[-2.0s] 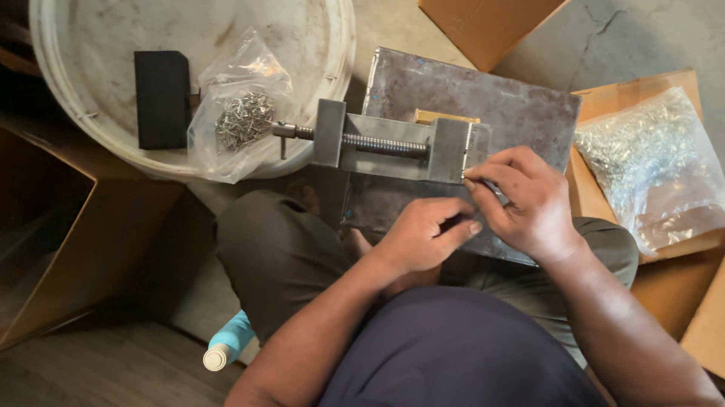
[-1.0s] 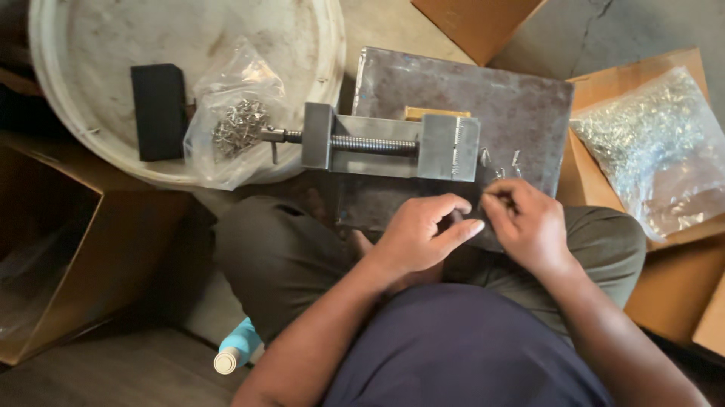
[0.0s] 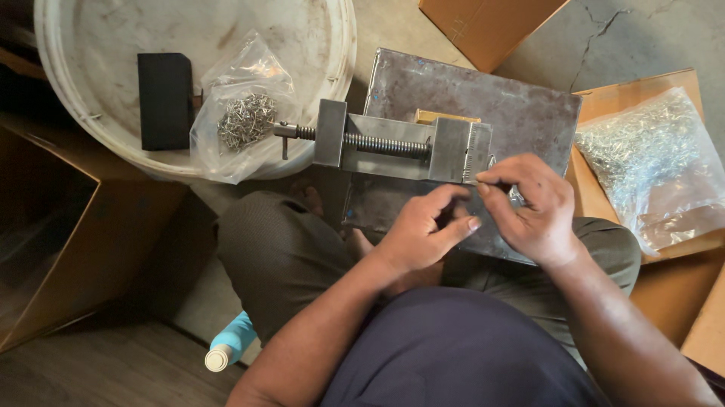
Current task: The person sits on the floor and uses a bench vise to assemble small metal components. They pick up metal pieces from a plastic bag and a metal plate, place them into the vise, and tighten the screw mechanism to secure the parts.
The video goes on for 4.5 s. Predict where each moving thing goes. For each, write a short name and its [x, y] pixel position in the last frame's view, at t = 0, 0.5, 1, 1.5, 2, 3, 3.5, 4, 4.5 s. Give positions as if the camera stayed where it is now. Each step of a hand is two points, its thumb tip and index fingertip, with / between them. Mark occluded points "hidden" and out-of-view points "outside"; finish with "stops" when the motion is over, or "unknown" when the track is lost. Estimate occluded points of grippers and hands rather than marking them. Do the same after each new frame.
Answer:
small metal pin: hidden hidden hidden [512, 185] [507, 188] [488, 206] [482, 217] [480, 215] [470, 166]
left hand: [477, 223]/[475, 200] [480, 229]/[477, 200] [479, 231]/[470, 216] [480, 232]/[471, 220] [483, 234]/[472, 219] [488, 232]/[479, 213] [485, 235]/[472, 228] [478, 226]/[471, 223] [476, 227]/[471, 212]
right hand: [484, 181]/[489, 177] [479, 186]/[477, 175] [537, 173]/[541, 167] [519, 190]/[522, 178] [518, 191]/[520, 185] [495, 204]/[498, 197] [492, 216]/[493, 211] [490, 218]/[490, 211] [480, 169]/[485, 163]

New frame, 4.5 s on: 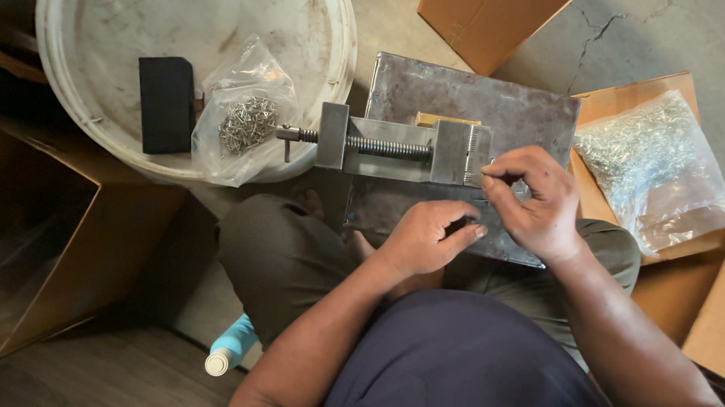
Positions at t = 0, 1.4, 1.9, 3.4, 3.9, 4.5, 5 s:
small metal pin: hidden hidden hidden [480, 205] [475, 169] hidden hidden
left hand: [483, 233]/[478, 218] [475, 225]/[466, 226] [478, 238]/[470, 228] [477, 209]/[478, 209] [477, 211]/[475, 184] [478, 218]/[474, 184] [476, 218]/[473, 191]
right hand: [488, 176]/[493, 171] [507, 200]/[509, 192] [494, 213]/[501, 207] [489, 212]/[494, 204] [488, 175]/[487, 164] [511, 173]/[513, 161] [539, 175]/[542, 166]

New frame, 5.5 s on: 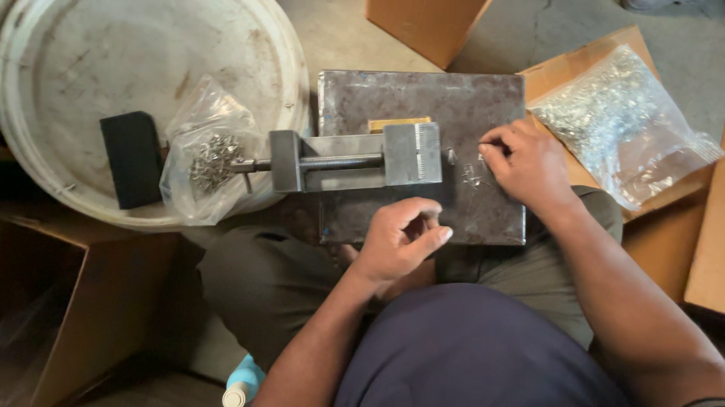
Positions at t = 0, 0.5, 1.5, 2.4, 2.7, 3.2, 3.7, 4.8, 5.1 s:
small metal pin: [480, 155] [443, 213] [431, 184] [432, 179] [429, 181] hidden hidden hidden hidden
left hand: [447, 233]/[442, 218] [446, 228]/[446, 218] [442, 224]/[438, 202] [448, 232]/[439, 210] [445, 229]/[438, 196] [446, 234]/[438, 196] [438, 236]/[429, 194] [446, 244]/[441, 222] [446, 245]/[439, 225]
right hand: [485, 149]/[488, 145] [450, 210]/[455, 206] [443, 184]/[445, 179] [443, 180]/[446, 175] [440, 183]/[440, 176] [446, 184]/[446, 173] [505, 174]/[507, 168] [484, 175]/[493, 167] [486, 177]/[495, 173]

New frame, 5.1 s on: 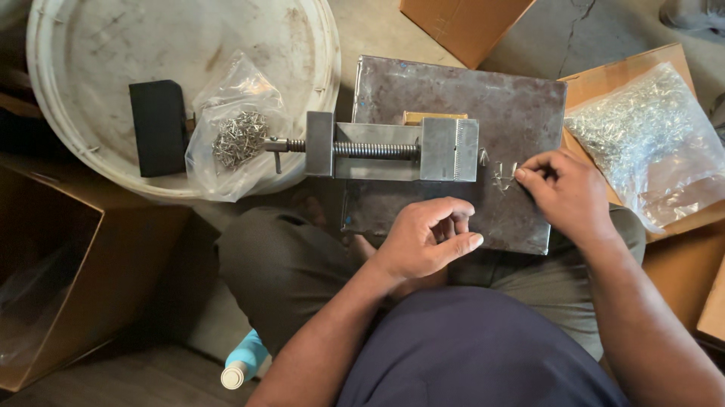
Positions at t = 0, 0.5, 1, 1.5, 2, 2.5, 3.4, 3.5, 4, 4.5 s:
steel bench vise: [382, 150] [382, 150] [383, 142] [389, 145] [391, 143] [377, 148] [380, 133] [377, 130] [371, 114] [385, 120]
left hand: [477, 239]/[471, 219] [259, 148]/[258, 148] [243, 99]/[272, 111] [182, 37]/[246, 2] [283, 66]/[304, 31] [289, 86]/[291, 102] [294, 110]/[288, 119] [287, 110]/[284, 123] [277, 106]/[278, 119] [294, 95]/[288, 101]
right hand: [520, 175]/[529, 171] [524, 169]/[553, 129] [436, 187]/[463, 99] [445, 190]/[471, 101] [441, 186]/[466, 98] [432, 190]/[455, 101] [381, 177]/[396, 82] [384, 166]/[400, 101] [389, 137]/[399, 97] [397, 127]/[405, 77]

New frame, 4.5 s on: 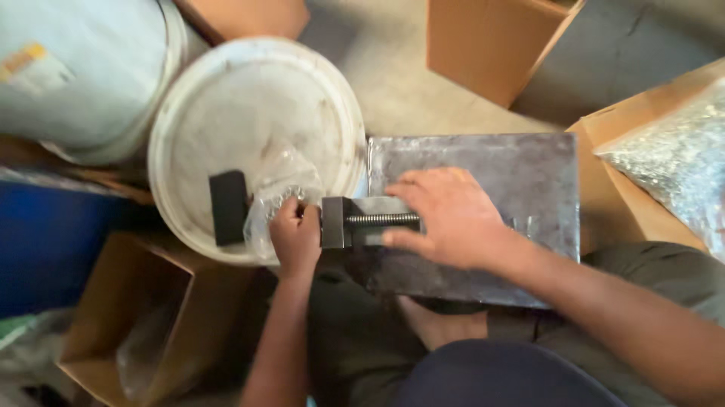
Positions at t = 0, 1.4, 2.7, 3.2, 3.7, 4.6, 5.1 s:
left hand: [312, 199]/[308, 204] [493, 250]/[429, 192] [493, 251]/[430, 191] [492, 254]/[428, 194] [485, 254]/[427, 194] [488, 256]/[426, 195] [492, 251]/[426, 194]
right hand: [390, 230]/[394, 183] [507, 102]/[498, 143] [474, 163]/[482, 200] [489, 198]/[491, 229] [493, 236]/[493, 256] [493, 203]/[491, 230] [459, 161]/[465, 195]

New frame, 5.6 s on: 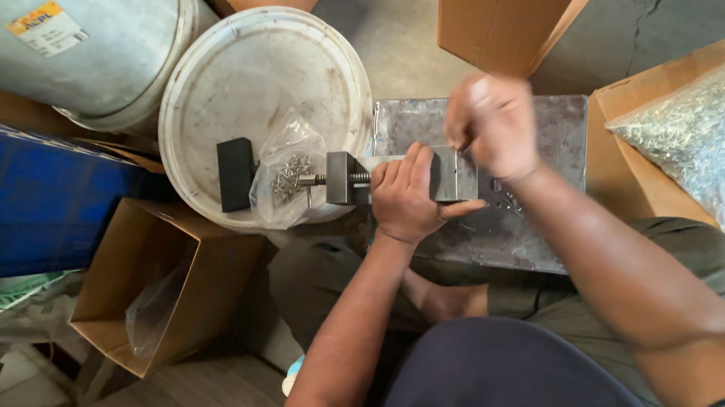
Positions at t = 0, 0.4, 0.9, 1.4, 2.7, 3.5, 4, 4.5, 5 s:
steel bench vise: [392, 177] [393, 179] [390, 182] [381, 196] hidden [338, 192] [334, 188] [341, 188] [344, 181]
brass bar: [464, 142] [459, 140] [465, 128] [440, 150] hidden hidden hidden hidden hidden
left hand: [484, 206]/[424, 149] [484, 206]/[426, 150] [482, 208]/[423, 153] [451, 235]/[423, 190] [370, 147]/[384, 151] [276, 138]/[291, 152] [257, 163]/[271, 163] [251, 177]/[278, 173] [262, 182]/[285, 191]
right hand: [485, 79]/[471, 120] [462, 76]/[463, 121] [430, 113]/[435, 98] [444, 163]/[441, 139] [372, 164]/[369, 148] [371, 215]/[382, 169] [372, 214]/[387, 169] [376, 210]/[389, 166] [378, 207]/[391, 162]

